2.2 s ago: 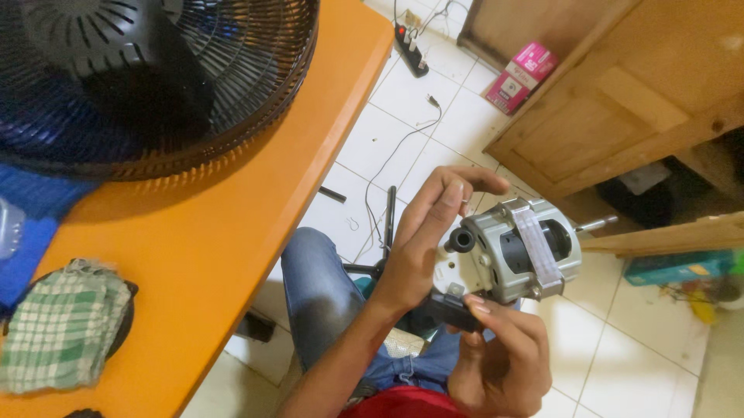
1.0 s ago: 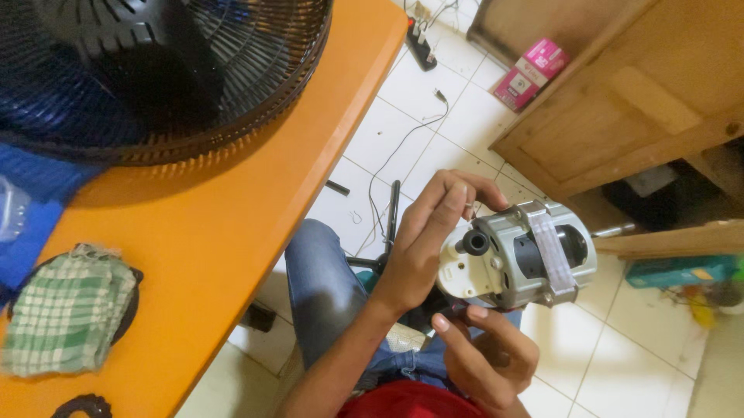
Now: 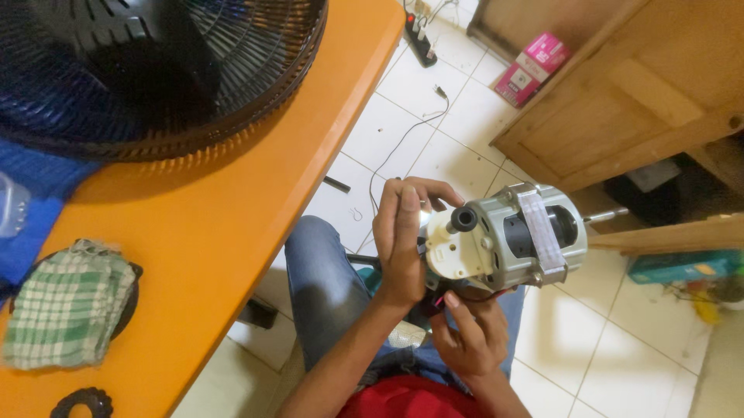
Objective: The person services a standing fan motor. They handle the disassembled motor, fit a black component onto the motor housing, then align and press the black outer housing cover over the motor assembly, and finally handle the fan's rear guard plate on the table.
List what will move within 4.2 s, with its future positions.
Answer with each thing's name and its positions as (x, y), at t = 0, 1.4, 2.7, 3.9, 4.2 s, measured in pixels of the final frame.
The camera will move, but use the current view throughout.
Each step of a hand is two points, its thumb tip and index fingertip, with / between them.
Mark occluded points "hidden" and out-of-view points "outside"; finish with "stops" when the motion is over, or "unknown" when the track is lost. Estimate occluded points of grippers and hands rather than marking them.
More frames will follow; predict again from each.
silver fan motor on black stand: (518, 238) (513, 236) (508, 235) (514, 232) (534, 199)
black capacitor with red wire: (431, 307) (432, 303) (440, 305) (449, 308) (474, 277)
left hand: (407, 193)/(427, 208) (392, 208)/(414, 219) (400, 213)/(417, 225) (424, 213)/(440, 214) (460, 160)/(472, 163)
right hand: (441, 300)/(450, 294) (435, 301)/(458, 294) (431, 309)/(468, 285) (443, 310)/(474, 286) (468, 276)/(499, 256)

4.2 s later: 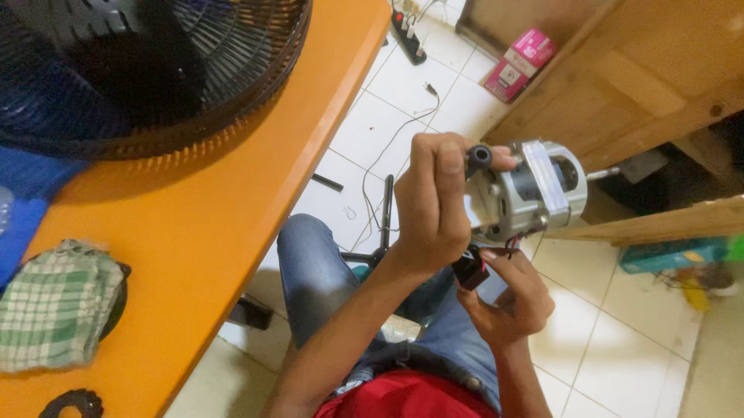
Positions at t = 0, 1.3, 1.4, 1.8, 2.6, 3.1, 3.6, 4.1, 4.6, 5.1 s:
silver fan motor on black stand: (529, 189) (528, 164) (528, 165) (523, 165) (515, 174) (506, 204) (511, 208) stops
black capacitor with red wire: (470, 271) (502, 228) (502, 228) (501, 230) (449, 266) (451, 297) (455, 304) (444, 283) (444, 279) (429, 291)
small silver screw: hidden hidden hidden hidden hidden (408, 186) (397, 197) hidden hidden hidden
left hand: (453, 150)/(466, 153) (450, 99)/(469, 120) (447, 102)/(467, 114) (440, 106)/(465, 128) (417, 120)/(452, 141) (384, 174)/(413, 192) (376, 197)/(402, 210) (406, 264)/(401, 249) (414, 269)/(409, 248) (393, 289)/(390, 268)
right hand: (463, 270)/(494, 248) (474, 232)/(487, 226) (475, 232)/(486, 226) (483, 230)/(483, 226) (446, 271)/(473, 246) (442, 313)/(482, 280) (472, 341)/(494, 288) (458, 287)/(479, 267) (454, 284)/(489, 272) (435, 304)/(477, 281)

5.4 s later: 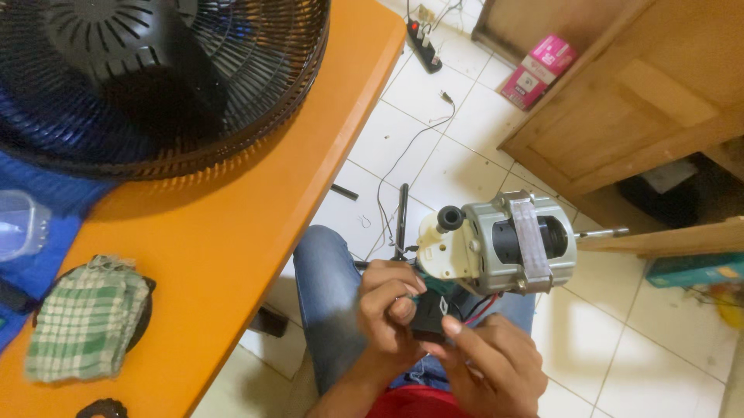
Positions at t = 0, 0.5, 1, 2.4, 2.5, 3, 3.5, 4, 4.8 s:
silver fan motor on black stand: (510, 243) (510, 243) (510, 243) (510, 243) (510, 243) (510, 243) (510, 243) (510, 243) (533, 244)
black capacitor with red wire: (432, 317) (433, 309) (442, 307) (453, 312) (452, 312) (445, 315) (440, 311) (446, 314) (518, 320)
small silver screw: hidden hidden (419, 283) hidden hidden (438, 307) (448, 302) (466, 303) (535, 303)
left hand: (411, 305)/(406, 289) (412, 287)/(411, 277) (418, 284)/(411, 277) (436, 300)/(444, 287) (424, 300)/(440, 283) (436, 316)/(435, 292) (450, 342)/(439, 287) (461, 344)/(442, 291) (493, 291)/(465, 211)
right hand: (423, 335)/(449, 317) (457, 310)/(459, 308) (438, 314)/(451, 318) (459, 301)/(453, 318) (458, 301)/(451, 317) (449, 306)/(446, 322) (466, 303)/(463, 314) (478, 303)/(481, 304) (563, 312)/(544, 306)

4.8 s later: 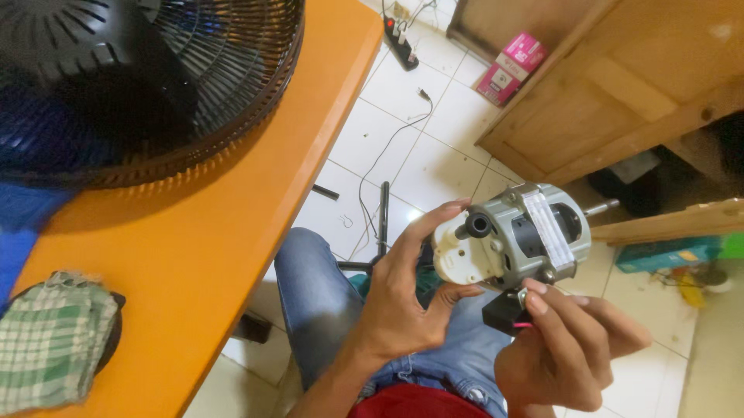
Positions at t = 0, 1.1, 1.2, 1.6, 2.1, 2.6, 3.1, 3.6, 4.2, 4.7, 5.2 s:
silver fan motor on black stand: (523, 237) (602, 206) (611, 204) (618, 204) (616, 206) (606, 204) (566, 217) (537, 226) (462, 181) (443, 184) (467, 182)
black capacitor with red wire: (507, 313) (582, 279) (593, 277) (587, 267) (579, 270) (547, 264) (507, 274) (489, 283) (396, 209) (376, 199) (398, 172)
small silver screw: (523, 295) (595, 259) (605, 257) hidden hidden hidden hidden (492, 265) (404, 191) (384, 184) (411, 160)
left hand: (482, 286)/(451, 207) (562, 258)/(524, 178) (569, 265)/(535, 174) (553, 270)/(549, 172) (556, 274)/(547, 176) (553, 311)/(528, 163) (511, 288)/(491, 176) (480, 246)/(473, 208) (448, 233)/(444, 219) (431, 242)/(434, 216) (439, 240)/(448, 210)
right hand: (550, 302)/(532, 298) (593, 275)/(602, 259) (600, 272)/(609, 255) (587, 259)/(603, 251) (590, 262)/(594, 251) (547, 260)/(559, 249) (530, 268)/(514, 263) (519, 277)/(496, 282) (470, 254)/(469, 252) (511, 246)/(533, 243) (523, 229)/(536, 223)

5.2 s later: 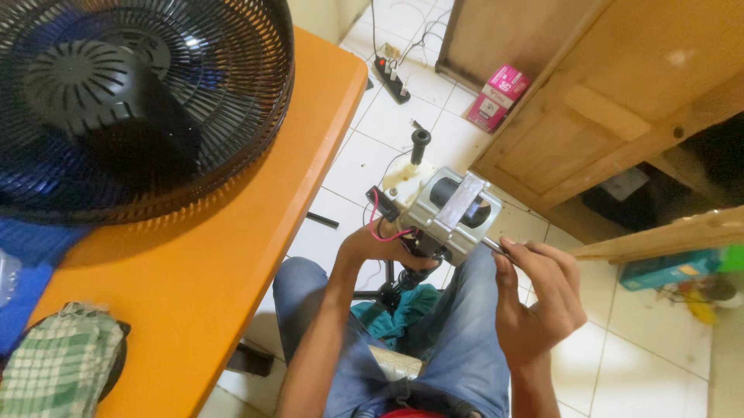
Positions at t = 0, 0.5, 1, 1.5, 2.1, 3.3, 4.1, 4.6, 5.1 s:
silver fan motor on black stand: (449, 210) (462, 202) (481, 206) (482, 202) (495, 194) stops
black capacitor with red wire: (382, 203) (400, 184) (436, 165) (438, 162) (451, 164) stops
small silver screw: (393, 192) (414, 174) (451, 161) (454, 158) (461, 155) hidden hidden hidden hidden
black vented motor housing cover: (114, 113) (114, 113) (114, 113) (114, 113) (114, 113) (114, 113) (107, 98) (115, 88) (128, 81)
left hand: (430, 267)/(437, 237) (447, 259)/(430, 224) (451, 269)/(453, 210) (452, 272)/(435, 208) (412, 302)/(387, 224) (162, 203)/(41, 167) (116, 136)/(1, 112) (117, 128)/(2, 103) (147, 138)/outside
right hand: (500, 251)/(510, 245) (505, 254)/(516, 247) (488, 276)/(505, 266) (499, 282)/(521, 270) (469, 294)/(482, 287) (212, 194)/(200, 133) (155, 163)/(140, 58) (160, 178)/(149, 56) (184, 207)/(186, 60)

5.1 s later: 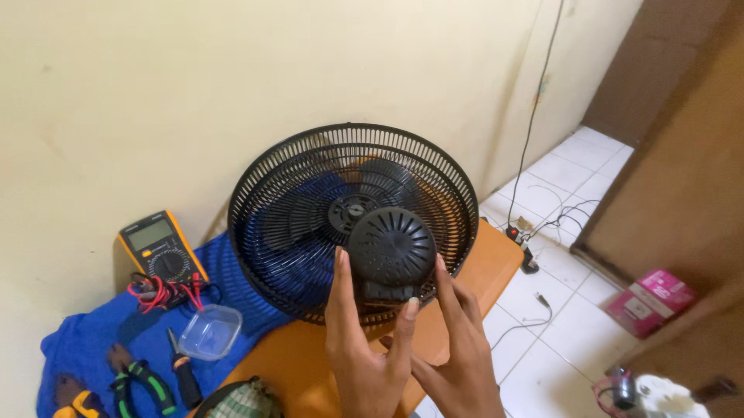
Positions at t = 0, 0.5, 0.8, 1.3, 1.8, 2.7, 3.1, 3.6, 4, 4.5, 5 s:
silver fan motor on black stand: (672, 401) (672, 401) (672, 401) (672, 401) (672, 401) outside outside outside outside outside outside
black vented motor housing cover: (392, 255) (447, 286) (506, 304) (570, 300) (557, 271) (611, 331) (598, 333) (596, 336) (600, 332) (630, 334) (625, 342)
left hand: (411, 304)/(339, 257) (482, 348)/(394, 279) (510, 362)/(439, 281) (502, 314)/(521, 273) (506, 263)/(540, 255) (623, 359)/(584, 315) (586, 343)/(579, 320) (590, 356)/(606, 354) (608, 361)/(612, 349) (612, 331)/(617, 317) (557, 318)/(597, 327)
right hand: (394, 346)/(443, 262) (457, 404)/(524, 318) outside/(597, 365) outside outside outside outside outside outside outside/(730, 404) outside

